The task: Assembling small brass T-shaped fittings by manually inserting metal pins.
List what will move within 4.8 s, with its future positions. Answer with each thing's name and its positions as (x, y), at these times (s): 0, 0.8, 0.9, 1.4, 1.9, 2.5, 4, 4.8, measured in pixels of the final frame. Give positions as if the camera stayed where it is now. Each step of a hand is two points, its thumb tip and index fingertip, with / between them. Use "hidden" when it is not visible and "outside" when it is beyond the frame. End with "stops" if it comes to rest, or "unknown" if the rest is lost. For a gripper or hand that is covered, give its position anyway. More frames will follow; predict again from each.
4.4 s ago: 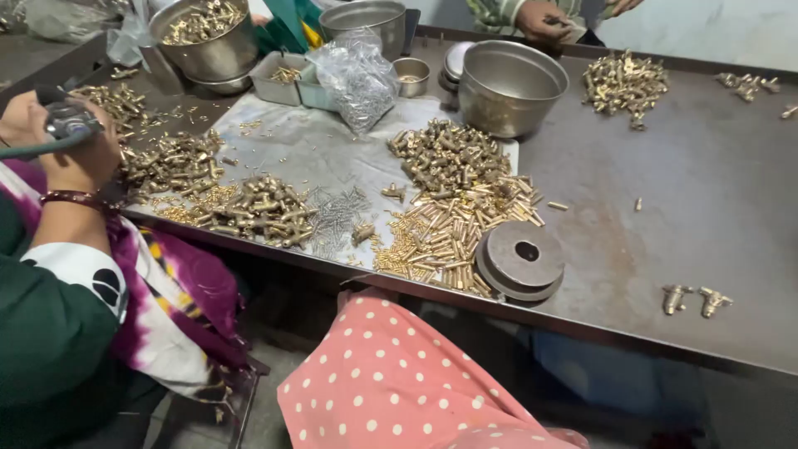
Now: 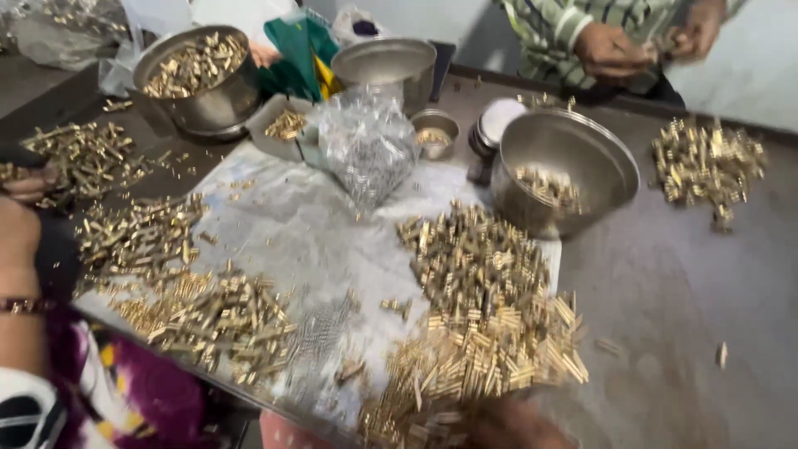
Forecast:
left hand: (32, 211)/(24, 212) (370, 437)/(360, 389) (392, 422)/(378, 359) (445, 406)/(442, 359) (412, 385)/(423, 370) (412, 376)/(389, 324) (394, 371)/(406, 357) (398, 393)/(409, 368)

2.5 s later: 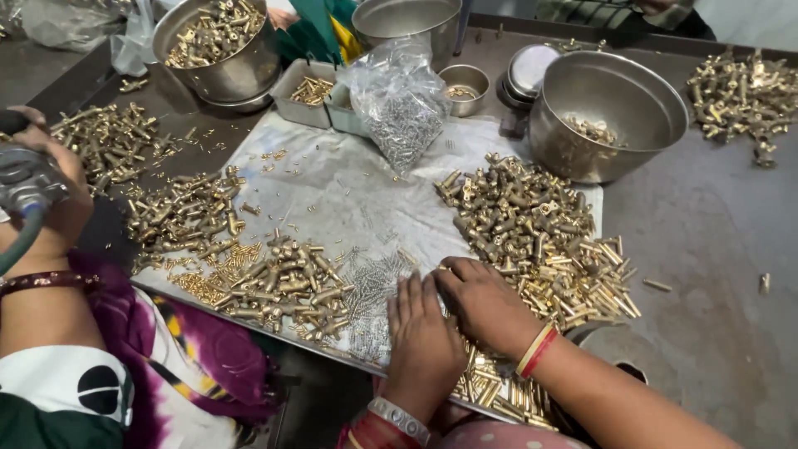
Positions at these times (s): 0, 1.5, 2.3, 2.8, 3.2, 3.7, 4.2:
left hand: (450, 321)/(422, 275) (433, 317)/(444, 303) (438, 337)/(446, 314) (473, 315)/(461, 267) (545, 362)/(529, 307) (492, 353)/(472, 310) (458, 330)/(464, 312)
right hand: (453, 315)/(436, 271) (482, 304)/(472, 293) (483, 333)/(464, 311) (522, 302)/(522, 293) (549, 314)/(560, 305) (499, 323)/(483, 306) (492, 337)/(478, 308)

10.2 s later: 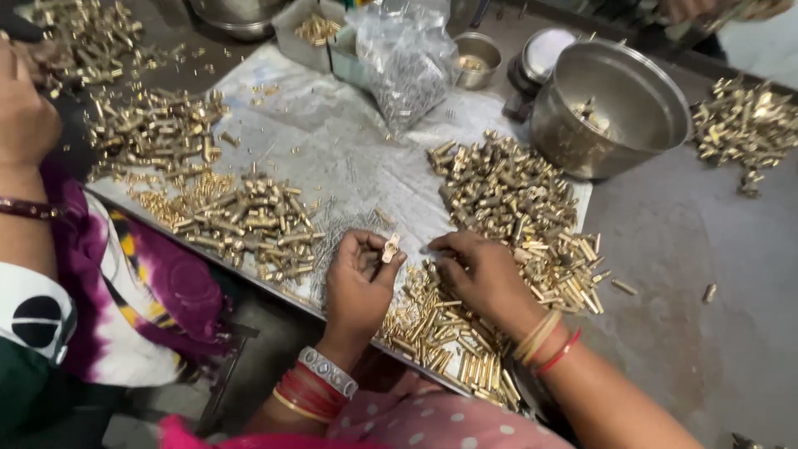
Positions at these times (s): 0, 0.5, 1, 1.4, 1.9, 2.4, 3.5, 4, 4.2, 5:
brass T-shaped fitting: (390, 248) (384, 252) (349, 260) (351, 258) (372, 264) (403, 282) (410, 294) (400, 285) (405, 286) (435, 325)
left hand: (402, 258)/(382, 246) (396, 260)/(380, 247) (361, 266)/(350, 254) (364, 267)/(350, 256) (383, 272)/(373, 258) (410, 293)/(395, 275) (419, 308)/(410, 274) (415, 296)/(408, 272) (416, 295)/(410, 271) (440, 340)/(434, 312)
right hand: (446, 259)/(438, 245) (423, 291)/(418, 271) (449, 254)/(439, 241) (417, 268)/(417, 263) (412, 272)/(412, 270) (423, 275)/(423, 259) (425, 299)/(425, 290) (451, 251)/(443, 244) (451, 255)/(450, 243) (453, 290)/(451, 286)

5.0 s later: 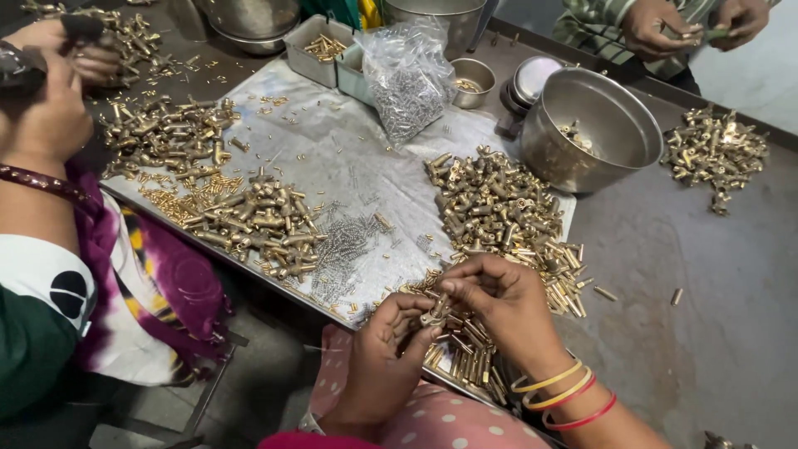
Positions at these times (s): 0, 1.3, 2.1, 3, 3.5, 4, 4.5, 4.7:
brass T-shaped fitting: (433, 319) (413, 357) (351, 315) (365, 317) (382, 312) (395, 314) (418, 330) (425, 338)
cylindrical brass pin: (441, 302) (417, 331) (344, 303) (359, 308) (376, 302) (394, 307) (413, 313) (419, 320)
left hand: (437, 333)/(432, 307) (401, 329)/(417, 329) (338, 288)/(341, 295) (351, 293)/(359, 302) (365, 287)/(376, 297) (377, 294)/(391, 299) (393, 295)/(430, 311) (400, 301)/(441, 320)
right hand: (450, 286)/(449, 282) (424, 342)/(415, 312) (413, 293)/(401, 286) (407, 285)/(413, 284) (425, 303)/(420, 301) (407, 322)/(409, 308) (437, 320)/(431, 313) (448, 322)/(439, 321)

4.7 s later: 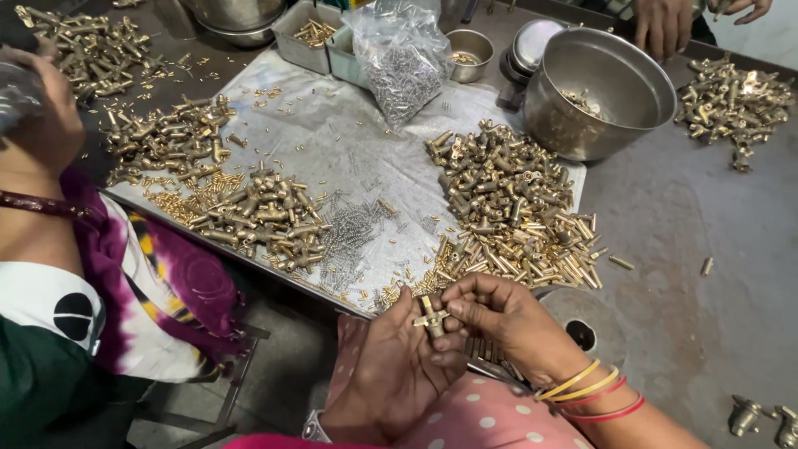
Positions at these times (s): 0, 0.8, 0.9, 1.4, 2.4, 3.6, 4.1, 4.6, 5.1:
brass T-shaped fitting: hidden hidden hidden (433, 313) (406, 267) (430, 291) (426, 276) (445, 287) (456, 298)
cylindrical brass pin: hidden hidden hidden hidden hidden hidden hidden (459, 258) (457, 280)
left hand: (406, 287)/(448, 303) (366, 230)/(356, 200) (415, 267)/(409, 236) (452, 324)/(446, 310) (424, 265)/(417, 250) (449, 306)/(444, 287) (433, 287)/(428, 269) (451, 299)/(446, 281) (463, 311)/(458, 287)
right hand: (456, 305)/(447, 304) (466, 252)/(450, 233) (470, 256)/(450, 236) (451, 280)/(443, 262) (443, 250)/(442, 240) (453, 282)/(455, 276) (445, 240)/(441, 231) (467, 256)/(463, 245) (461, 262)/(458, 259)

